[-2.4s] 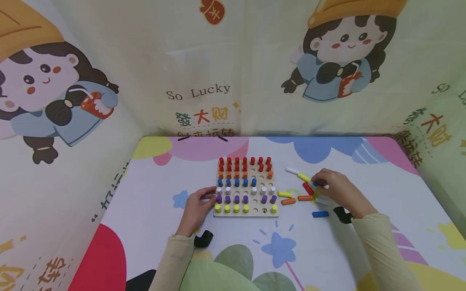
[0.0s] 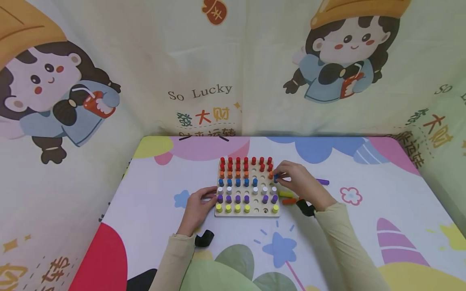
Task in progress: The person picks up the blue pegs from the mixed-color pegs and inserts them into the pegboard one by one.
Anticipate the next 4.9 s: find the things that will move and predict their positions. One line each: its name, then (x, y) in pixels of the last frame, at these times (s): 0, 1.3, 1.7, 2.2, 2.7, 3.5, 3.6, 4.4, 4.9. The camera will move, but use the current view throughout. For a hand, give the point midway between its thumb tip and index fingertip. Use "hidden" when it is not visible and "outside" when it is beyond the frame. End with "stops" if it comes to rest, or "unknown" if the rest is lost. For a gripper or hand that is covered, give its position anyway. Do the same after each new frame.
blue peg: (277, 177) (264, 181) stops
right hand: (275, 181) (263, 184) (262, 185) (264, 186) (265, 186) (280, 190) (282, 192) (300, 200) (308, 206)

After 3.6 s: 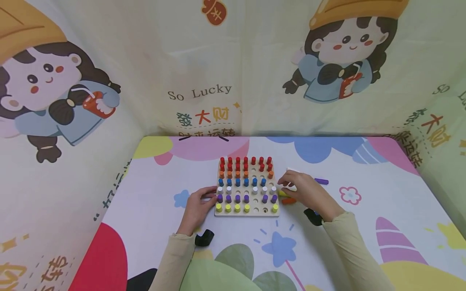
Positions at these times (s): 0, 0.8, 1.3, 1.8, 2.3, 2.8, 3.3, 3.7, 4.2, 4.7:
blue peg: hidden (318, 214) (318, 214) (318, 214) (322, 214) (323, 213) (317, 209) (312, 203) (303, 198) (293, 190)
right hand: (281, 191) (299, 199) (307, 206) (314, 212) (317, 219) (319, 219) (312, 212) (307, 207) (299, 202) (291, 195)

